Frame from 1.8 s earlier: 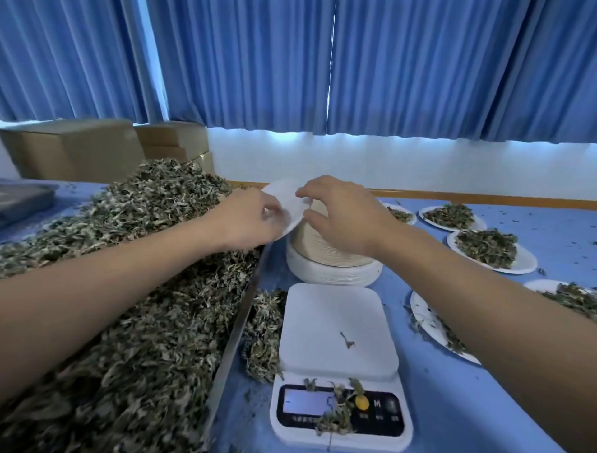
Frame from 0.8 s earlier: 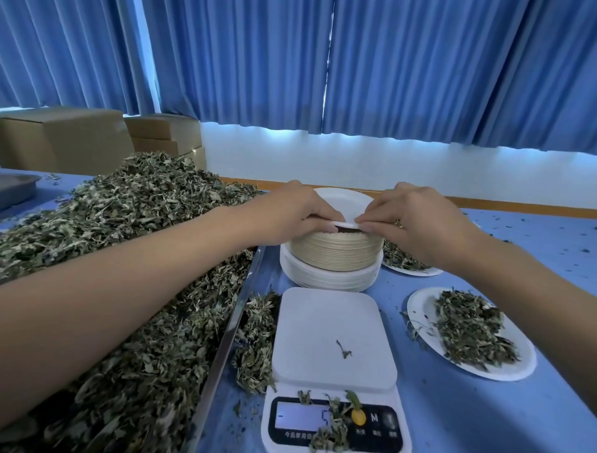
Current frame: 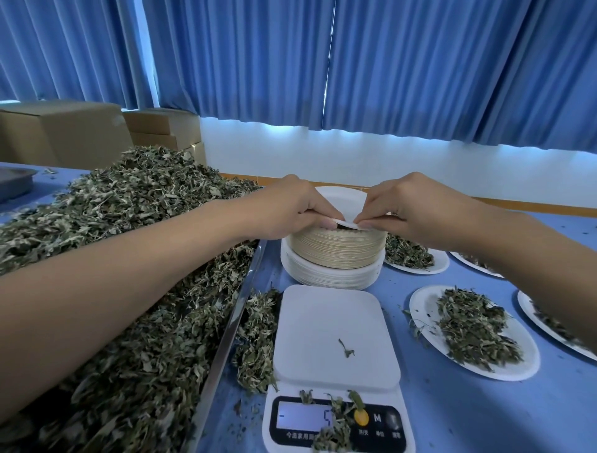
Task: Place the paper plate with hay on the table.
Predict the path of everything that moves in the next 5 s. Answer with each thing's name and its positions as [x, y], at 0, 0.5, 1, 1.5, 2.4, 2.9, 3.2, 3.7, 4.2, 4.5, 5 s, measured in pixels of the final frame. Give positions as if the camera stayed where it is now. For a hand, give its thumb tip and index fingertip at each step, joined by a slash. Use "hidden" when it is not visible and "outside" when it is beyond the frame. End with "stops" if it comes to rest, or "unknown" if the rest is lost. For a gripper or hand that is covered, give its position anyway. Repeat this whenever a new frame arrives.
left hand: [332, 223]/[346, 219] [337, 216]/[351, 213] [334, 230]/[343, 221] [336, 230]/[343, 224] [337, 232]/[326, 238] [334, 230]/[330, 237] [332, 230]/[332, 237] [329, 229]/[332, 235] [327, 225]/[313, 232] [333, 216]/[333, 214] [332, 198]/[332, 200]
right hand: [358, 225]/[355, 229] [364, 220]/[362, 224] [358, 226]/[355, 233] [353, 229]/[360, 237] [351, 228]/[359, 239] [350, 230]/[357, 238] [349, 228]/[353, 238] [347, 228]/[351, 235] [346, 228]/[351, 236] [350, 214]/[351, 222] [362, 198]/[363, 203]

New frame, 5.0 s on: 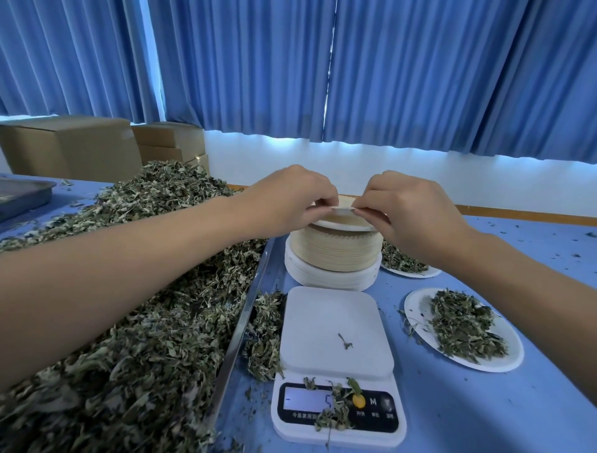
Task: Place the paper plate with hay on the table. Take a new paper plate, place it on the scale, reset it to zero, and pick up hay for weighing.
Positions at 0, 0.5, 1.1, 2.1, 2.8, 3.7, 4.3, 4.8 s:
white paper plate: [340, 216] [340, 221] [339, 220] [350, 223] [337, 320] [345, 329] [339, 329] [339, 329]
white paper plate: hidden hidden hidden hidden [343, 285] [340, 215] stops
left hand: [330, 206]/[330, 208] [323, 223]/[326, 229] [323, 223]/[327, 228] [321, 221]/[329, 227] [309, 336]/[332, 342] [327, 374]/[329, 353] [241, 256]/[260, 249] [226, 285]/[236, 278]
right hand: [358, 206]/[359, 211] [348, 229]/[346, 235] [344, 226]/[350, 236] [407, 238]/[389, 232] [383, 353]/[376, 335] [374, 218]/[379, 224] [422, 302]/[413, 320] [424, 322]/[419, 345]

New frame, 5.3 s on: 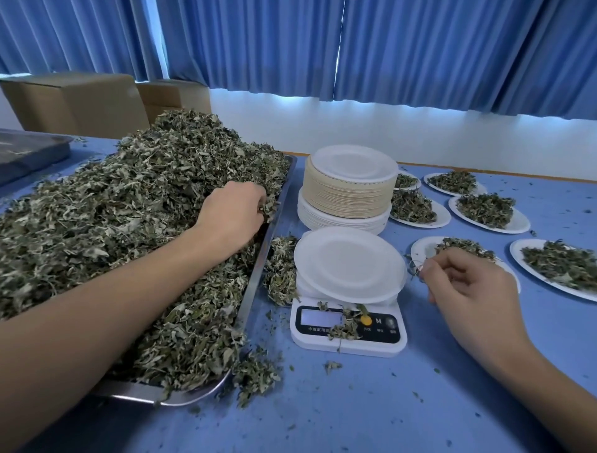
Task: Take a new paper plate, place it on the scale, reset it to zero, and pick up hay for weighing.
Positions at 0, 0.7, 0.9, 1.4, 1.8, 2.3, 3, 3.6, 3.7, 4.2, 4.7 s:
handful of hay: [267, 205] [271, 204] [273, 205] [293, 201] [323, 220] [253, 232] [246, 211] [273, 189] [278, 192] [316, 206] [349, 255]
small clump of hay scraps: [345, 326] [345, 326] [333, 326] [276, 327] stops
left hand: [255, 209]/[260, 203] [267, 206]/[270, 190] [269, 208]/[273, 194] [293, 211]/[300, 192] [325, 233]/[333, 213] [253, 241]/[253, 230] [246, 223]/[251, 205] [273, 195]/[279, 176] [275, 200]/[285, 183] [314, 215]/[327, 194] [267, 194]/[278, 178]
right hand: [428, 264]/[430, 285] [364, 342]/[356, 318] [353, 330]/[358, 337] [297, 384]/[293, 385] [279, 387]/[303, 403] [278, 385]/[303, 402] [280, 384]/[301, 400] [279, 379]/[280, 382] [278, 378]/[280, 381] [435, 259]/[437, 278] [419, 281]/[434, 299]

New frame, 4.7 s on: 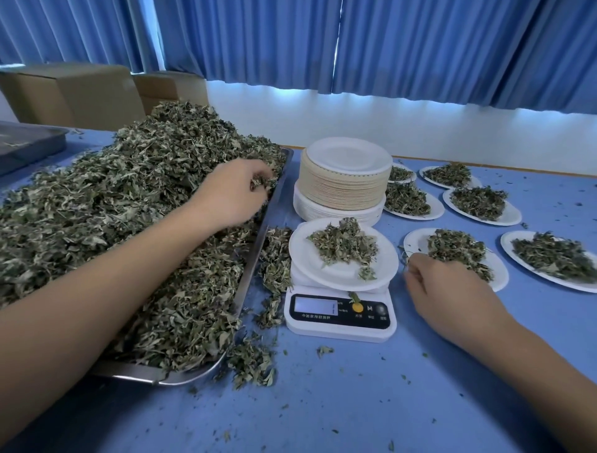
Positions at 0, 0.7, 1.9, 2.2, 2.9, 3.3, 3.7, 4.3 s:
left hand: [263, 185]/[274, 169] [245, 234]/[250, 205] [237, 203]/[257, 202] [238, 195]/[258, 196] [325, 203]/[333, 193] [251, 242]/[255, 226] [245, 217]/[255, 219] [308, 185]/[305, 174]
right hand: [410, 270]/[424, 287] [411, 272]/[422, 289] [392, 278]/[415, 289] stops

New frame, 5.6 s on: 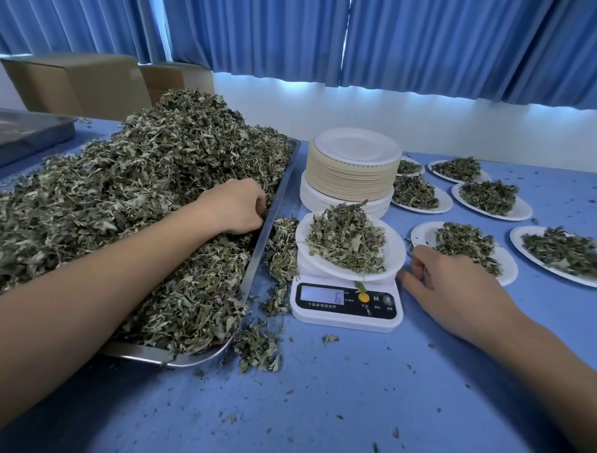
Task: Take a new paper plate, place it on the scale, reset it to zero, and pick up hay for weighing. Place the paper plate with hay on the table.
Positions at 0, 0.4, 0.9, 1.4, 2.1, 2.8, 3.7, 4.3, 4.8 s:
white paper plate: [351, 246] [351, 246] [351, 246] [351, 246] [351, 246] [351, 246] [351, 246] [362, 243] [468, 235]
handful of hay: [346, 238] [346, 238] [346, 238] [346, 238] [346, 238] [346, 238] [346, 238] [363, 237] [478, 228]
left hand: [250, 217]/[262, 219] [259, 194]/[265, 193] [252, 229]/[257, 225] [256, 207]/[262, 203] [347, 211]/[344, 199] [251, 235]/[256, 225] [301, 192]/[304, 193] [319, 210]/[319, 213] [427, 207]/[408, 221]
right hand: [399, 271]/[422, 281] [398, 270]/[422, 281] [398, 271]/[422, 281] [397, 271]/[421, 280] [398, 270]/[423, 280] [398, 271]/[423, 280] [413, 240]/[416, 271] [406, 247]/[404, 257] [518, 246]/[528, 253]

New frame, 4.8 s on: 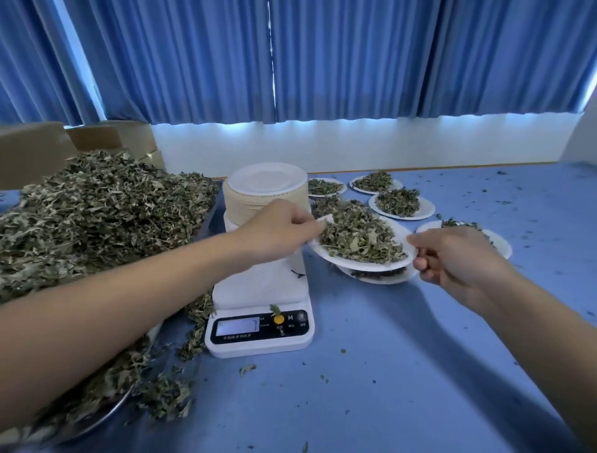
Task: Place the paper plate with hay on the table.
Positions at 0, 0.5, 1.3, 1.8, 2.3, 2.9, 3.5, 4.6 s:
white paper plate: [362, 242] [423, 240] [378, 182] [367, 184] [356, 187] hidden hidden hidden
handful of hay: [359, 234] [417, 234] [376, 175] [365, 180] [356, 184] hidden hidden hidden
left hand: [323, 224]/[313, 239] [409, 284]/[371, 225] [381, 206]/[341, 159] unknown
right hand: [406, 243]/[412, 247] [464, 246]/[460, 250] [410, 190]/[410, 190] unknown

